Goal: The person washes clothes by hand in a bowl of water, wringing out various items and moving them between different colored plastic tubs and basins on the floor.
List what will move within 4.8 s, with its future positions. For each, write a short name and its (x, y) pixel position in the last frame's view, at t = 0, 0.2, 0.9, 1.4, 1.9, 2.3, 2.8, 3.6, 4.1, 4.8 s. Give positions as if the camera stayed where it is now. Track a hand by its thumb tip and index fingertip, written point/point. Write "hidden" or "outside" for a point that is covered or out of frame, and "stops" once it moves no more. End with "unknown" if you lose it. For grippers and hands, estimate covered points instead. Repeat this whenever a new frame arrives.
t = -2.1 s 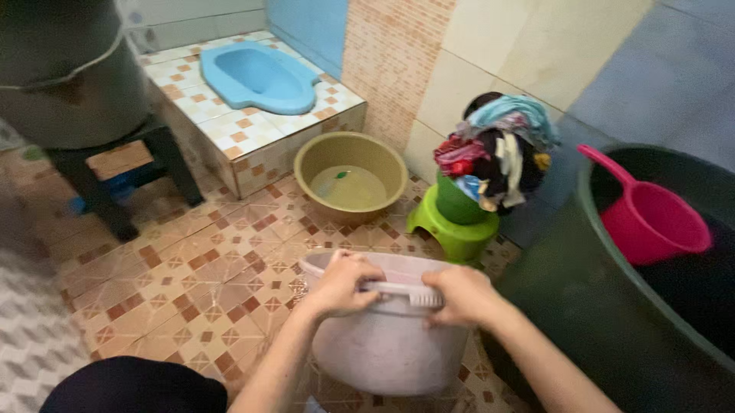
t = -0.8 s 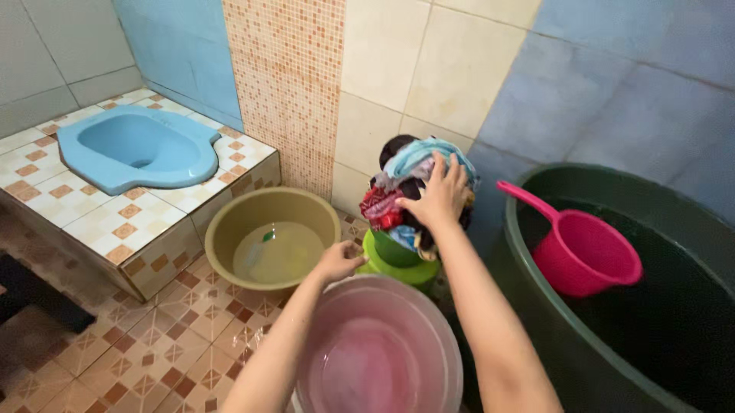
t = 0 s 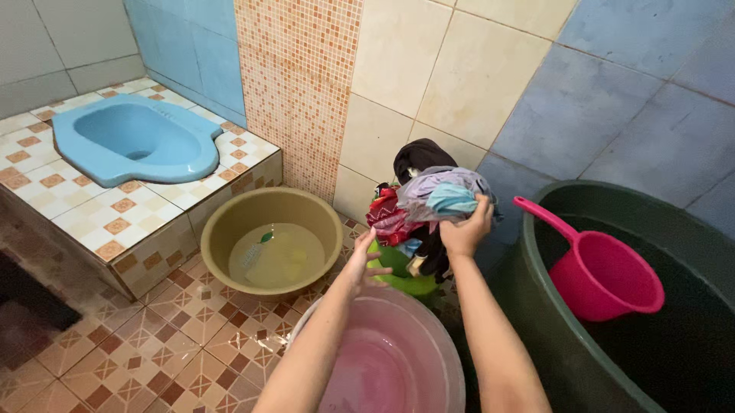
bundle of light blue, lilac, pink and black clothes: (440, 195) (436, 211) (396, 316) (385, 342) (353, 332) stops
red patterned garment: (390, 216) (390, 216) (390, 216) (390, 216) (390, 216) (424, 214) (396, 314) (388, 373) stops
black garment with white print: hidden hidden hidden hidden hidden (380, 203) (380, 203) (417, 204) (383, 282) (338, 376)
left hand: (376, 234)/(373, 239) (371, 220)/(380, 226) (401, 281)/(381, 270) (399, 298)/(392, 302) (378, 264)/(364, 268) (362, 246)/(367, 264) (393, 278)/(402, 274) (384, 264)/(366, 255) (371, 237)/(382, 239) (382, 266)/(369, 251)
right hand: (449, 214)/(472, 196) (449, 229)/(472, 215) (422, 333)/(423, 313) (415, 331)/(418, 313) (412, 239)/(427, 189) (439, 217)/(453, 212) (425, 327)/(420, 291) (422, 225)/(442, 204) (411, 257)/(419, 236) (414, 234)/(451, 210)

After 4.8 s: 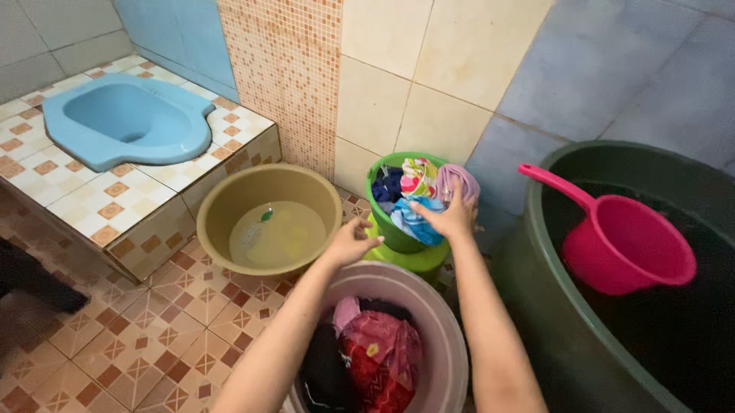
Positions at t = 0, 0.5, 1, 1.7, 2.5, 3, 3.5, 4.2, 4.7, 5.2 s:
bundle of blue, pink and floral clothes: (427, 197) (431, 192) (413, 229) (395, 310) (323, 360) stops
small black and blue-grey clothes: hidden hidden hidden (419, 219) (412, 193) (412, 194) (383, 273) (370, 328) stops
bundle of navy and grey clothes: (387, 185) (387, 185) (387, 185) (387, 185) (387, 185) (387, 185) (387, 185) (387, 185) (387, 185) (409, 165)
bright pink garment: hidden hidden hidden hidden hidden hidden (421, 189) (421, 189) (421, 189) (406, 211)
left hand: (381, 242)/(368, 226) (377, 240)/(365, 227) (370, 203)/(381, 211) (378, 299)/(384, 251) (370, 216)/(362, 216) (349, 213)/(344, 216) (374, 220)/(390, 233) (376, 238)/(361, 230) (357, 230)/(345, 226) (353, 200)/(349, 211)
right hand: (415, 207)/(458, 179) (432, 198)/(439, 191) (447, 221)/(436, 204) (439, 291)/(438, 288) (398, 212)/(423, 175) (424, 196)/(430, 194) (408, 263)/(423, 253) (406, 242)/(415, 228) (383, 201)/(410, 181) (427, 180)/(431, 175)

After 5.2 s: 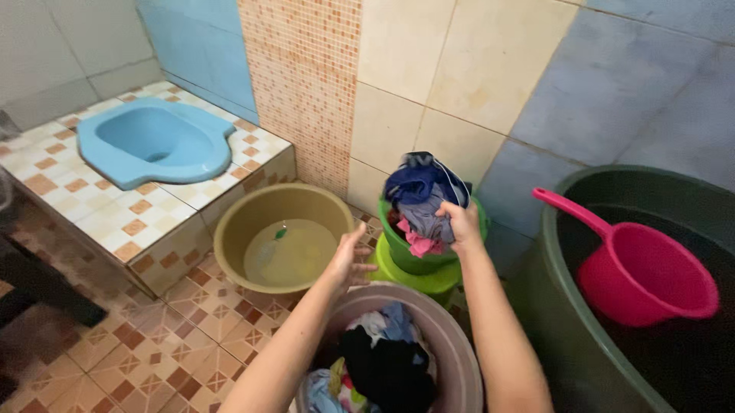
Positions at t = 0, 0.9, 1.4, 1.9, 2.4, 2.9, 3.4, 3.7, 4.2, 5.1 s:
bundle of navy and grey clothes: (424, 195) outside stops
bright pink garment: (420, 240) (403, 267) (406, 253) (418, 317) (392, 391) stops
grey-beige garment: (455, 230) (455, 230) (456, 229) (456, 228) (457, 227) (449, 231) (386, 336) (388, 327) stops
light blue cloth: hidden hidden hidden hidden hidden hidden (433, 254) (441, 243) (428, 318) (392, 363)
left hand: (368, 229)/(363, 239) (382, 289)/(381, 280) (399, 269)/(380, 233) (417, 318)/(416, 275) (407, 279)/(388, 253) (416, 255)/(409, 214) (381, 316)/(374, 288) (396, 295)/(385, 269) (396, 264)/(400, 264) (392, 266)/(381, 257)
right hand: (442, 209)/(446, 204) (423, 252)/(438, 244) (427, 209)/(427, 208) (450, 226)/(444, 231) (453, 236)/(463, 227) (485, 205)/(472, 193) (435, 243)/(444, 226) (446, 232)/(442, 223) (454, 237)/(450, 227) (428, 252)/(445, 247)

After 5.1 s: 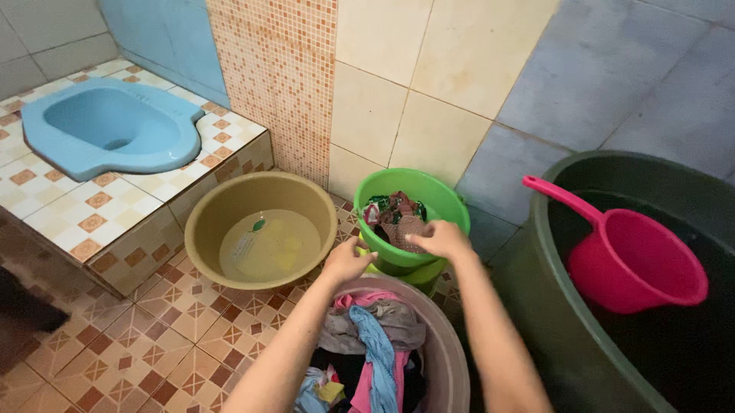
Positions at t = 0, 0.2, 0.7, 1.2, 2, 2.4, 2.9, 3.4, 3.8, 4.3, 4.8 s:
brown polka-dot bra with pale cloth: (408, 225) (408, 225) (409, 218) (423, 221) (371, 352) (371, 352) (371, 352) (371, 352) (371, 352) (371, 352) hidden
green and yellow patterned garment: (390, 209) (390, 209) (390, 209) (390, 209) (390, 209) (390, 209) (399, 198) (414, 206) (421, 270) (374, 351) (378, 337)
left hand: (375, 257)/(363, 247) (378, 252)/(365, 243) (367, 247)/(359, 248) (397, 235)/(389, 206) (349, 344)/(362, 280) (377, 272)/(363, 243) (355, 231)/(341, 212) (372, 231)/(356, 219) (414, 227)/(407, 224) (379, 275)/(387, 293) (387, 232)/(349, 220)
right hand: (412, 241)/(429, 236) (399, 245)/(422, 216) (415, 215)/(430, 204) (456, 228)/(453, 219) (413, 333)/(437, 307) (424, 231)/(428, 232) (371, 225)/(389, 189) (437, 192)/(439, 186) (470, 224)/(462, 236) (459, 339)/(435, 300) (447, 268)/(448, 269)

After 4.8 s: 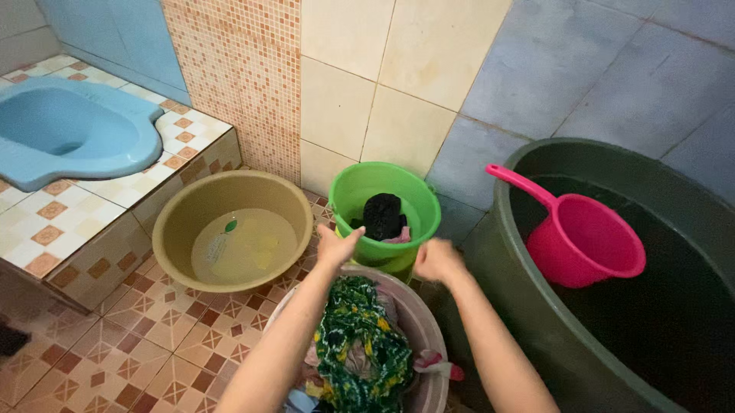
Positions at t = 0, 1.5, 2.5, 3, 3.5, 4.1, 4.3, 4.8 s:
green plastic bucket: (384, 211) (403, 232) (379, 202) (392, 203) stops
black garment bunched with pink cloth: (384, 218) (393, 227) (423, 185) (413, 182) (210, 271) (121, 366) (131, 368) (148, 369)
left hand: (363, 229)/(325, 219) (361, 264)/(357, 249) (372, 232)/(353, 220) (328, 204)/(349, 229) (134, 288)/(166, 280) (75, 401)/(56, 391) (93, 397)/(72, 394) (105, 403)/(81, 404)
right hand: (422, 260)/(424, 261) (393, 227)/(385, 205) (421, 180)/(430, 179) (409, 177)/(414, 170) (216, 286)/(210, 278) (156, 330)/(101, 350) (161, 321)/(123, 343) (150, 361)/(133, 372)

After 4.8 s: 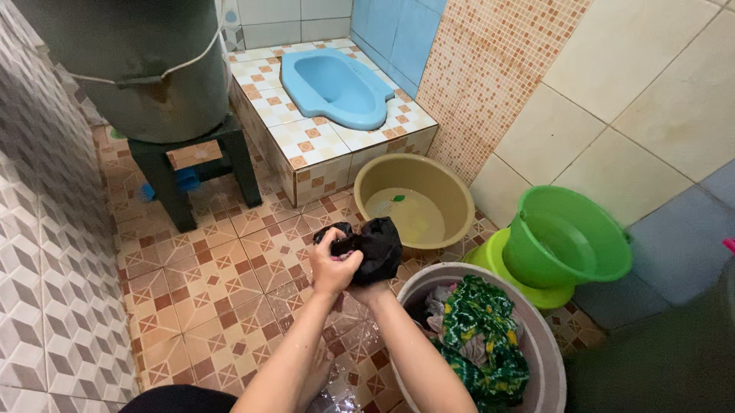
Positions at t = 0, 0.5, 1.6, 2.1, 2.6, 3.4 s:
black garment bunched with pink cloth: (365, 250) (372, 248) (417, 273) (474, 324) (473, 317) (496, 361)
left hand: (357, 250)/(346, 243) (355, 242)/(347, 236) (408, 303)/(405, 298) (468, 377)/(476, 301) (468, 365)/(473, 292) (563, 275)/(553, 274)
right hand: (359, 249)/(348, 249) (368, 246)/(351, 243) (443, 249)/(414, 245) (481, 335)/(491, 304) (479, 320)/(491, 296) (620, 320)/(629, 334)

